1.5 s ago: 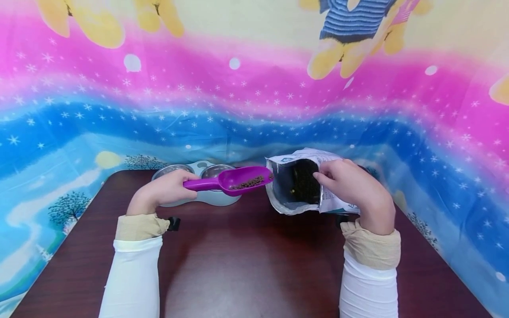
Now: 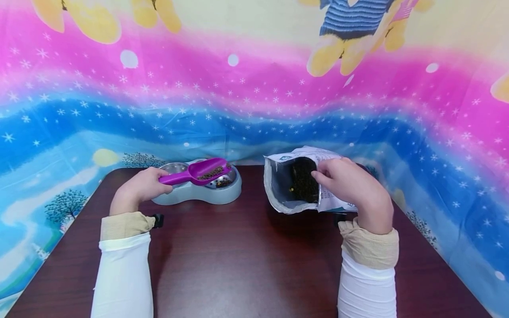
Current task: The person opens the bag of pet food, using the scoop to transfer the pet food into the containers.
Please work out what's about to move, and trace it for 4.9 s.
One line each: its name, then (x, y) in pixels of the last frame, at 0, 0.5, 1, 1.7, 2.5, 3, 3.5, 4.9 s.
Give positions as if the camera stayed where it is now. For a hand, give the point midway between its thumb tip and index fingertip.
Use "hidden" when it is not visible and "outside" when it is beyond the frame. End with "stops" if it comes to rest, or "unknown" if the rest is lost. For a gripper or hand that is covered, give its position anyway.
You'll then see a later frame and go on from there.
purple plastic scoop: (200, 171) (199, 171) (202, 172) (204, 171) (204, 168) (205, 168) (205, 163) (240, 170)
left hand: (173, 189) (174, 186) (178, 183) (186, 174) (183, 168) (183, 164) (178, 167) (199, 187)

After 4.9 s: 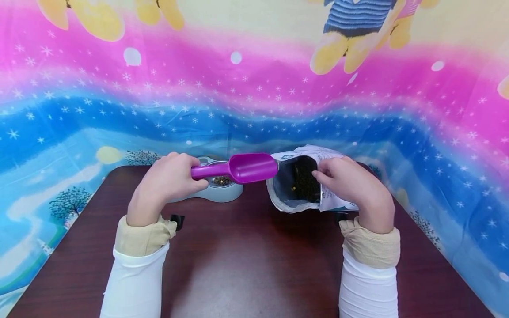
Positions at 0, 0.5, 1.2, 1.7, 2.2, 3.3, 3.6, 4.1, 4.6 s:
purple plastic scoop: (243, 168) (259, 178) (281, 188) (291, 188) (293, 192) (286, 191) (288, 180) (285, 182) (282, 183)
left hand: (201, 184) (219, 190) (252, 190) (278, 186) (284, 188) (276, 196) (270, 195) (260, 198) (253, 197)

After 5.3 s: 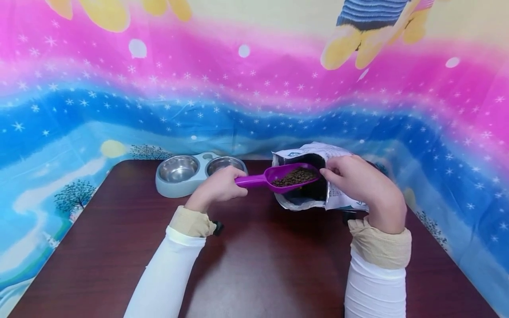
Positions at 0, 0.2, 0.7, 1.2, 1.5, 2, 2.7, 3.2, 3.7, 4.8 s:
purple plastic scoop: (283, 178) (279, 177) (257, 179) (221, 169) (214, 167) (207, 166) (209, 168) (212, 167) (214, 168) (209, 161)
left hand: (246, 192) (241, 193) (217, 196) (188, 186) (183, 184) (176, 183) (184, 181) (188, 175) (192, 171) (189, 159)

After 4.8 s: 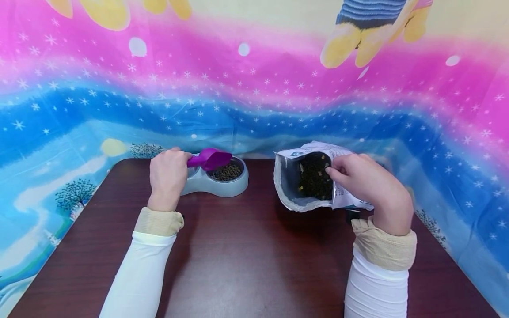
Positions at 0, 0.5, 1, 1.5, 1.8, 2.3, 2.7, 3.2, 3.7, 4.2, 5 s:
purple plastic scoop: (209, 160) (206, 157) (212, 153) (232, 144) (256, 176) (271, 186) (291, 189) (296, 185) (301, 189) (298, 188) (299, 185)
left hand: (189, 158) (186, 156) (187, 161) (193, 168) (210, 185) (238, 192) (260, 187) (283, 170) (290, 177) (284, 182) (273, 190)

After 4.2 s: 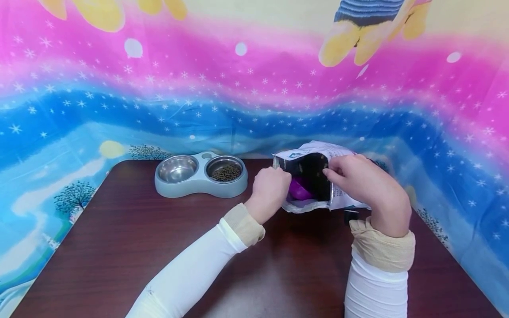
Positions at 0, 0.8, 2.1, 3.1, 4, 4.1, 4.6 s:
purple plastic scoop: (297, 188) (298, 185) (293, 176) (262, 174) (190, 161) (182, 162) (164, 171)
left hand: (283, 182) (272, 191) (256, 185) (219, 184) (148, 176) (141, 177) (124, 184)

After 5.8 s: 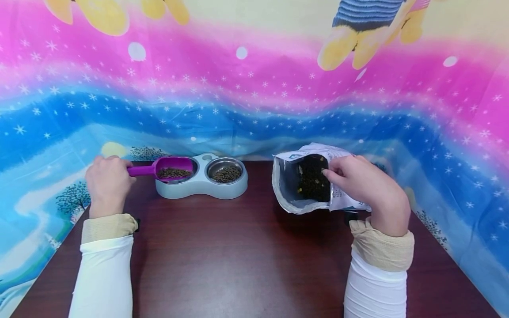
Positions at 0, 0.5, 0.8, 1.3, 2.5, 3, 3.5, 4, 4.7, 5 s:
purple plastic scoop: (166, 170) (166, 168) (163, 164) (163, 162) (235, 160) (280, 180) (295, 187) (298, 192) (298, 193) (296, 189)
left hand: (133, 172) (132, 159) (131, 155) (126, 160) (201, 178) (246, 189) (276, 188) (288, 184) (289, 193) (288, 193)

